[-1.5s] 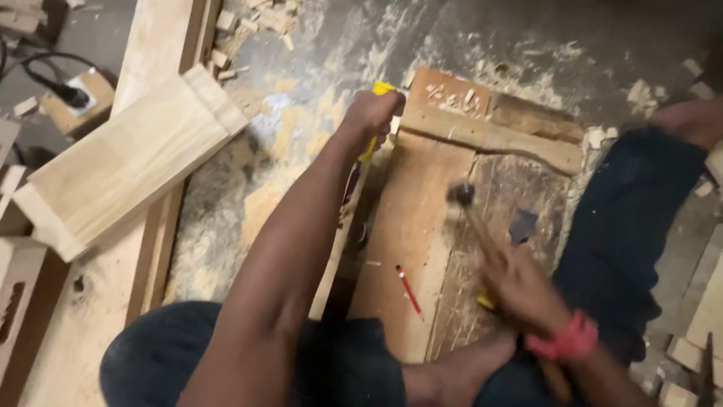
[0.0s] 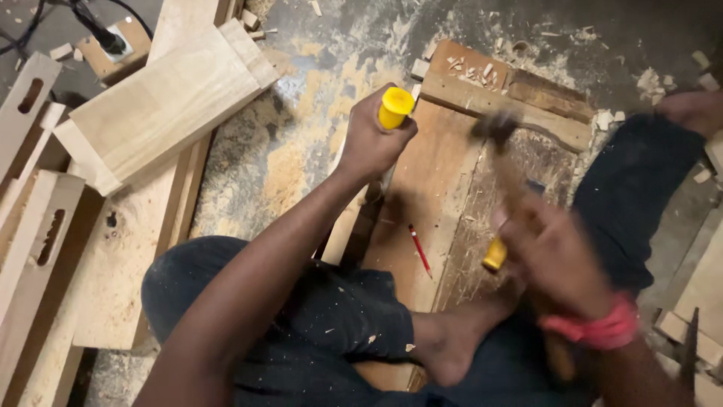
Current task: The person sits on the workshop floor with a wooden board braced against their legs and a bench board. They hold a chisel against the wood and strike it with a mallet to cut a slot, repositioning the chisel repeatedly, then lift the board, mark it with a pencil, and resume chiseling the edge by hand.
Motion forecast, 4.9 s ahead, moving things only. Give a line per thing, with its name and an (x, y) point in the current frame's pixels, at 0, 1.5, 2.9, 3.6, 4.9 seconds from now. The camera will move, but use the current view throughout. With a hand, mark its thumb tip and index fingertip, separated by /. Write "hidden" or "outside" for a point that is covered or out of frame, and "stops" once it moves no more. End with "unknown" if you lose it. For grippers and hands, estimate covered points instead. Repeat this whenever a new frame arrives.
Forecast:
ball-peen hammer with wooden handle: (520, 213) (495, 215) (452, 263) (449, 265) (516, 237)
narrow chisel with yellow handle: (387, 127) (398, 115) (352, 195) (370, 119) (377, 169)
left hand: (409, 121)/(402, 114) (435, 96)/(411, 86) (365, 210)/(341, 231) (407, 111)/(369, 113) (388, 177)/(383, 168)
right hand: (504, 221)/(505, 227) (479, 216)/(484, 214) (440, 269)/(453, 257) (440, 270)/(451, 256) (498, 251)/(503, 243)

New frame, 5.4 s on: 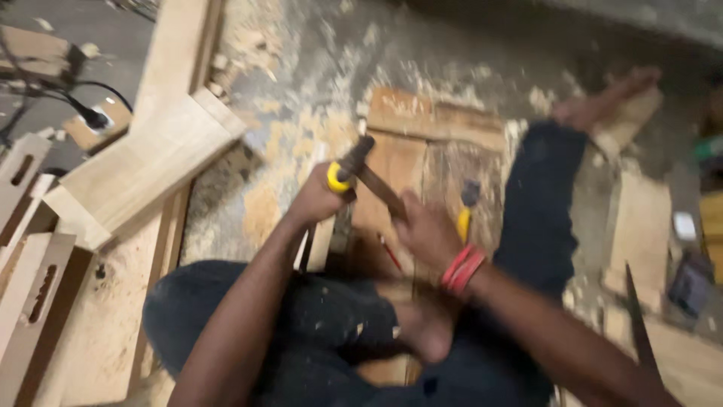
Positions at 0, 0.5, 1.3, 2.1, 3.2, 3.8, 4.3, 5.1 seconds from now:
ball-peen hammer with wooden handle: (390, 198) (386, 191) (435, 279) (465, 116) hidden (419, 179) (459, 227) (417, 108)
narrow chisel with yellow handle: (340, 181) (340, 182) (343, 165) (348, 138) (345, 148) (348, 209) (347, 124) (345, 150)
left hand: (352, 192)/(351, 183) (355, 195)/(353, 185) (369, 155)/(359, 153) (365, 117)/(358, 125) (363, 129)/(358, 137) (373, 185)/(364, 172) (369, 102)/(364, 109) (362, 133)/(357, 141)
right hand: (390, 213)/(404, 202) (401, 175)/(419, 176) (425, 283)/(427, 289) (461, 141)/(457, 142) unknown

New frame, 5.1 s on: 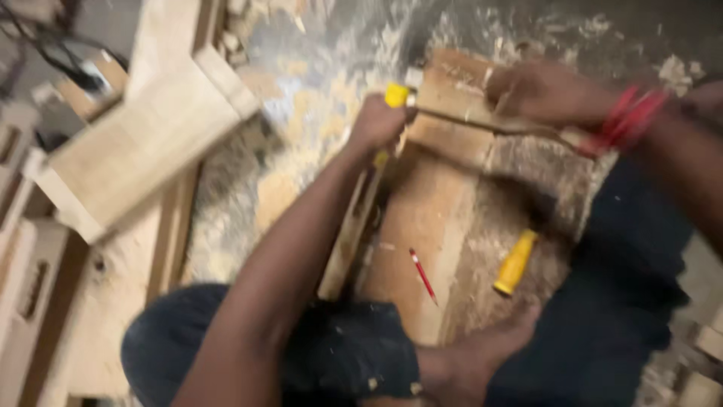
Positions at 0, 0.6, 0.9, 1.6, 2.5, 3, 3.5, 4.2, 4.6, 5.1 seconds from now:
ball-peen hammer with wooden handle: (497, 90) (514, 119) (499, 193) (486, 304) (494, 303) (397, 285) (421, 265) (475, 273) (458, 293) (463, 303)
narrow chisel with yellow handle: (387, 133) (386, 137) (378, 184) (379, 153) (345, 201) (345, 202) (361, 195) (364, 206) (398, 115) (412, 205)
left hand: (413, 113)/(405, 122) (413, 112)/(407, 123) (400, 197)/(387, 190) (425, 132)/(414, 139) (374, 215)/(363, 211) (379, 225)/(373, 208) (388, 209)/(381, 193) (397, 200)/(385, 191) (435, 70)/(422, 62) (370, 261)/(362, 231)
right hand: (498, 110)/(495, 99) (475, 102)/(476, 91) (492, 208)/(492, 199) (474, 327)/(475, 311) (481, 297)/(480, 289) (426, 261)/(436, 257) (445, 258)/(444, 244) (462, 270)/(474, 270) (446, 269)/(454, 256) (359, 222)/(345, 224)

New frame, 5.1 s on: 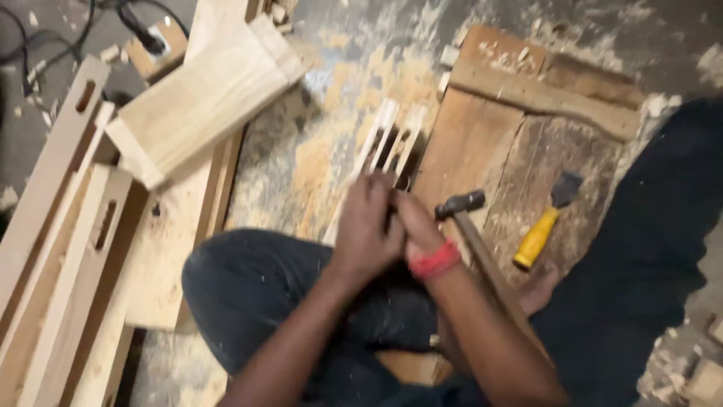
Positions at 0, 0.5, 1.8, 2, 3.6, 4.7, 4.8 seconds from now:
ball-peen hammer with wooden handle: (486, 262) (486, 262) (459, 181) (679, 226) (489, 286) (477, 300) (477, 300)
narrow chisel with yellow handle: (446, 181) (457, 289) (411, 161) (407, 153) (389, 192) (347, 202) (309, 128)
left hand: (401, 221)/(396, 192) (449, 286)/(463, 244) (423, 177)/(419, 166) (421, 170)/(417, 161) (414, 163)/(399, 147) (380, 197)/(371, 185) (353, 143)/(334, 125)
right hand: (389, 191)/(376, 192) (440, 265)/(438, 237) (455, 188)/(465, 180) outside/(666, 126) (469, 259)/(471, 271) (515, 248)/(542, 232) (521, 240)/(554, 223)

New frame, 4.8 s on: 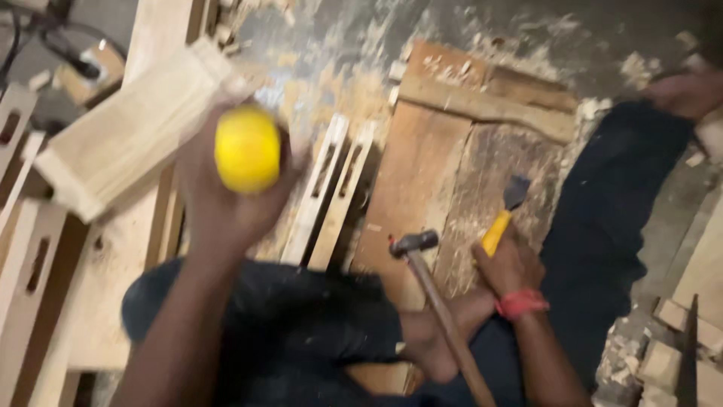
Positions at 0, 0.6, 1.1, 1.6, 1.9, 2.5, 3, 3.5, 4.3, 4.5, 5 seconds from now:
ball-peen hammer with wooden handle: (438, 308) (438, 308) (436, 276) (463, 273) (471, 279) (466, 253) (495, 201) (538, 153) (456, 220) (483, 259) (485, 273)
narrow chisel with yellow handle: (247, 153) (249, 196) stops
wide chisel with yellow handle: (503, 220) (453, 215) (376, 143) (381, 147) (382, 150) (382, 152) (377, 160) (373, 166) (367, 158) (363, 116) (364, 153)
left hand: (297, 165)/(274, 149) (405, 214)/(419, 138) (410, 159)/(392, 145) (407, 159)/(390, 148) (408, 161)/(392, 148) (403, 163)/(387, 153) (398, 171)/(385, 158) (395, 179)/(384, 165) (386, 163)/(381, 159) (394, 120)/(383, 125) (384, 166)/(373, 162)
right hand: (479, 244)/(509, 226) (466, 229)/(483, 204) (420, 272)/(435, 266) (444, 262)/(443, 256) (447, 261)/(446, 255) (447, 244)/(450, 229) (465, 194)/(477, 172) (502, 164)/(476, 173) (455, 199)/(451, 221) (493, 232)/(473, 257) (501, 249)/(471, 271)

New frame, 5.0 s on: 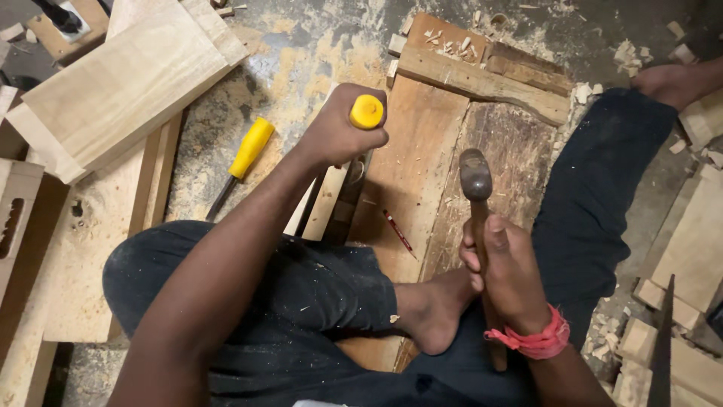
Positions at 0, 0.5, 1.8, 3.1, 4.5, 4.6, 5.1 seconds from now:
ball-peen hammer with wooden handle: (482, 240) (489, 256) (474, 257) (418, 109) (455, 188) (465, 204) (491, 231)
wide chisel with yellow handle: (365, 115) (335, 83) (349, 110) (357, 127) (365, 130) (360, 88) (358, 74)
left hand: (383, 134)/(371, 130) (386, 87)/(363, 78) (376, 126)/(371, 129) (377, 146)/(377, 138) (385, 132)/(378, 130) (389, 98)/(383, 107) (392, 81)/(374, 94)
right hand: (498, 216)/(467, 241) (511, 231)/(472, 255) (494, 235)/(457, 260) (419, 127)/(440, 144) (459, 168)/(451, 199) (472, 175)/(457, 208) (505, 196)/(479, 227)

